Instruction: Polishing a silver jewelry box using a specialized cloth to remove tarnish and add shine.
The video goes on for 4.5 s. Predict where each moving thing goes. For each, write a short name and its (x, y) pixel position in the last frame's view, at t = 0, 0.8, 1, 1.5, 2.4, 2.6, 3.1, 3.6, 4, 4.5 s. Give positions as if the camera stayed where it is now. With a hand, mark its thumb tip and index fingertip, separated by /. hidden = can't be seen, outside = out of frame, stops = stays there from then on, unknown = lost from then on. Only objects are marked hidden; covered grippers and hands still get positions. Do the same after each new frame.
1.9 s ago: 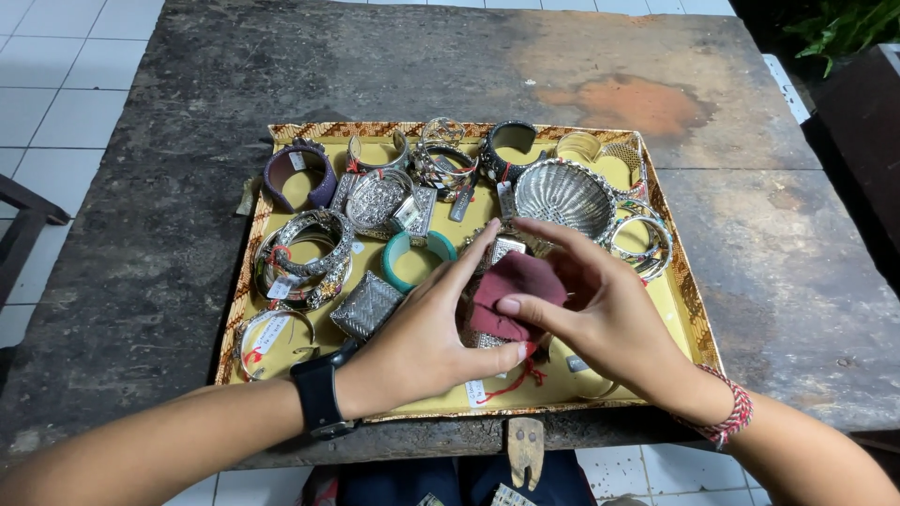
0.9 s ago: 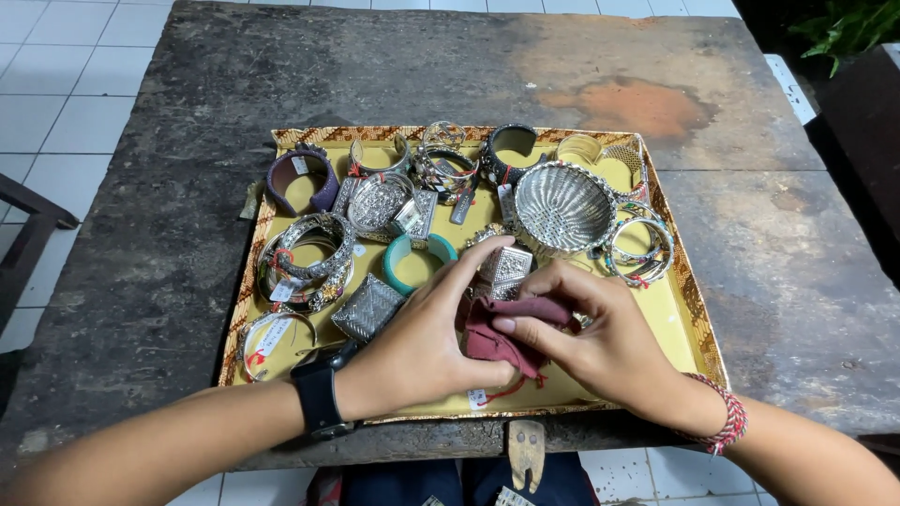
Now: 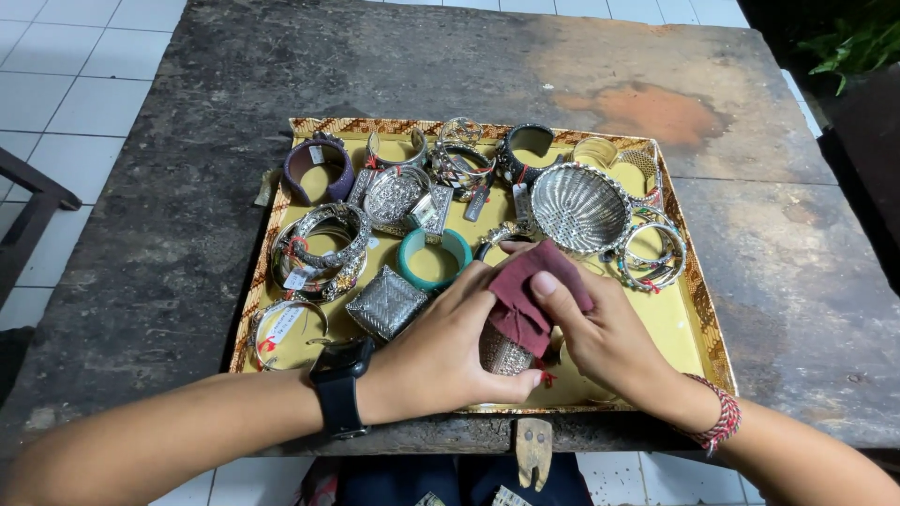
ornate silver jewelry box: (509, 326) (510, 301) (508, 298) (502, 298) (504, 302) (502, 311) (514, 303) (532, 297) (516, 297) (522, 317)
maroon polishing cloth: (536, 294) (523, 306) (518, 298) (557, 275) (536, 293) (532, 302) (544, 303) (546, 341) (543, 303) (559, 306)
left hand: (539, 378)/(533, 287) (533, 364)/(522, 219) (530, 358)/(518, 218) (534, 362)/(517, 222) (537, 368)/(500, 232) (530, 373)/(526, 255) (528, 365)/(518, 239) (502, 365)/(528, 259) (504, 354)/(532, 257) (512, 353)/(532, 260)
right hand: (536, 278)/(504, 246) (525, 306)/(520, 227) (507, 317)/(505, 254) (544, 283)/(545, 267) (532, 298)/(525, 241) (535, 291)/(520, 250) (541, 278)/(521, 234) (547, 275)/(508, 245) (590, 232)/(530, 248) (557, 292)/(563, 277)

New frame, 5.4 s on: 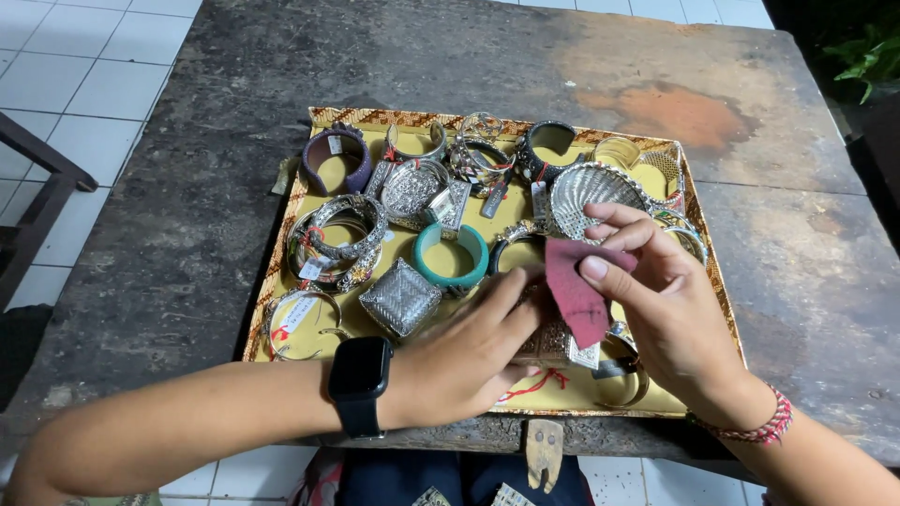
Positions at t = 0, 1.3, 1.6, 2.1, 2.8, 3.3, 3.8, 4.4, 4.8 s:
ornate silver jewelry box: (560, 326) (550, 315) (550, 321) (547, 296) (534, 323) (525, 287) (535, 282) (524, 293) (526, 301)
maroon polishing cloth: (581, 285) (591, 272) (592, 271) (584, 300) (589, 245) (516, 284) (516, 309) (541, 267) (549, 262)
left hand: (520, 366)/(541, 312) (542, 372)/(556, 271) (552, 393)/(548, 276) (544, 343)/(577, 280) (556, 349)/(550, 272) (531, 366)/(515, 225) (532, 383)/(536, 219) (541, 374)/(522, 220) (546, 383)/(526, 220)
right hand: (589, 269)/(604, 262) (602, 263)/(619, 265) (603, 261)/(615, 260) (573, 321)/(593, 310) (600, 258)/(599, 234) (554, 354)/(520, 317) (561, 381)/(508, 344) (590, 334)/(536, 299) (595, 327)/(541, 294)

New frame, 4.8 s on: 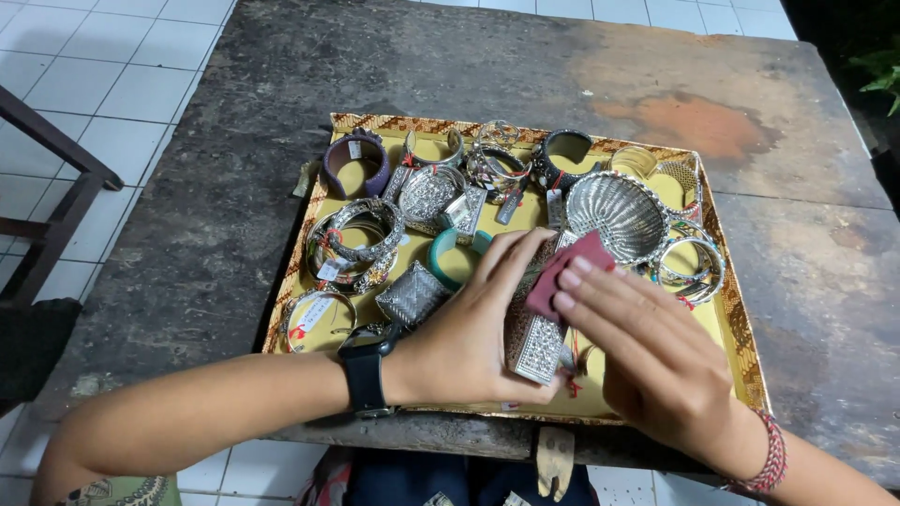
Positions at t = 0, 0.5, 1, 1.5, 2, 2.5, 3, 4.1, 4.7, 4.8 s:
ornate silver jewelry box: (541, 311) (538, 307) (537, 316) (539, 330) (538, 333) (544, 338) (544, 338) (538, 320) (541, 307) (538, 323)
maroon polishing cloth: (567, 273) (573, 260) (569, 273) (578, 290) (591, 291) (609, 276) (604, 283) (576, 277) (549, 326) (573, 287)
left hand: (561, 393)/(543, 229) (570, 382)/(543, 234) (566, 392)/(546, 233) (546, 356)/(554, 243) (507, 327)/(563, 254) (507, 336)/(576, 270) (529, 337)/(584, 298) (565, 411)/(550, 235) (560, 405)/(545, 235) (574, 398)/(554, 242)
right hand: (612, 339)/(558, 304) (620, 331)/(566, 289) (613, 345)/(561, 308) (607, 384)/(561, 327) (586, 379)/(543, 335) (613, 348)/(565, 313) (625, 348)/(571, 319) (614, 342)/(571, 309) (599, 395)/(544, 358) (608, 337)/(562, 311)

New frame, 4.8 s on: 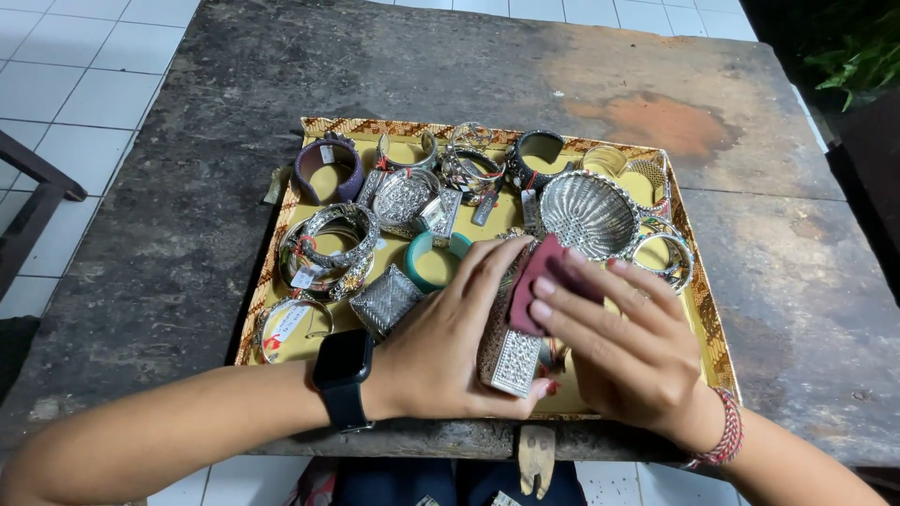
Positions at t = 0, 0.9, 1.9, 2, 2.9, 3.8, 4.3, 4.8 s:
ornate silver jewelry box: (513, 320) (510, 351) (499, 321) (498, 328) (523, 342) (520, 343) (516, 338) (516, 335)
maroon polishing cloth: (547, 284) (499, 328) (514, 274) (522, 290) (536, 300) stops
left hand: (551, 394)/(528, 239) (558, 412)/(595, 345) (544, 378)/(564, 366) (547, 402)/(558, 372) (551, 424)/(558, 316) (546, 408)/(538, 306) (546, 402)/(543, 303) (544, 396)/(543, 307)
right hand: (582, 332)/(536, 308) (555, 369)/(513, 342) (543, 366)/(526, 313) (538, 372)/(529, 331) (571, 327)/(557, 304) (585, 372)/(535, 339) stops

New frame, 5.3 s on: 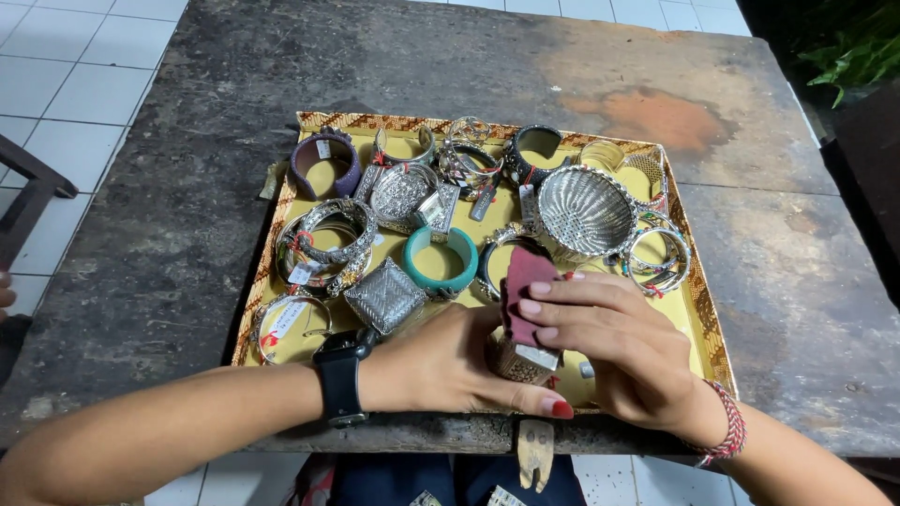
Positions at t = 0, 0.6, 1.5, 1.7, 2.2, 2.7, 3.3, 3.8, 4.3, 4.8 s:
ornate silver jewelry box: (523, 351) (516, 345) (502, 299) (504, 292) (590, 289) (562, 315) (534, 278) (540, 298) (528, 303) (524, 308)
maroon polishing cloth: (529, 295) (504, 263) (518, 266) (540, 285) (602, 250) (579, 241) (565, 227) (573, 214) (551, 240) (553, 253)
left hand: (557, 410)/(502, 369) (528, 337)/(531, 347) (516, 298)/(445, 333) (525, 301)/(544, 333) (531, 319)/(567, 299) (549, 388)/(583, 259) (539, 327)/(531, 204) (548, 365)/(551, 229) (549, 363)/(539, 220) (543, 368)/(522, 225)
right hand: (584, 355)/(544, 334) (506, 431)/(533, 285) (521, 385)/(550, 301) (546, 372)/(578, 329) (680, 295)/(713, 216) (617, 269)/(628, 242) (574, 300)/(573, 266) (596, 278)/(595, 255) (585, 309)/(568, 275) (583, 312)/(571, 279)

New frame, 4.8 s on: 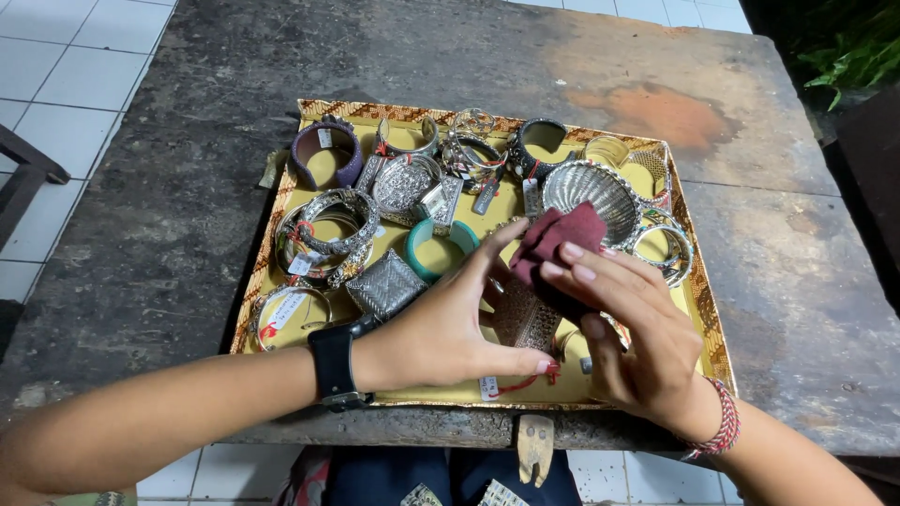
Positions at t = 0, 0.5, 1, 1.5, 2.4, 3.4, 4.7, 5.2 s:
ornate silver jewelry box: (529, 304) (531, 284) (528, 293) (545, 311) (548, 313) (569, 352) (536, 272) (557, 306)
maroon polishing cloth: (560, 249) (576, 274) (569, 288) (572, 292) (564, 317) (570, 277) (600, 289) (569, 350)
left hand: (547, 365)/(528, 220) (517, 336)/(531, 233) (532, 324)/(538, 239) (539, 344)/(556, 278) (508, 330)/(545, 258) (495, 321)/(537, 308) (545, 330)/(502, 224) (544, 397)/(556, 228)
right hand: (589, 309)/(578, 276) (591, 292)/(584, 245) (580, 310)/(551, 218) (585, 304)/(561, 302) (577, 346)/(524, 267) (574, 292)/(539, 262) (607, 270)/(610, 253) (578, 323)/(561, 214)

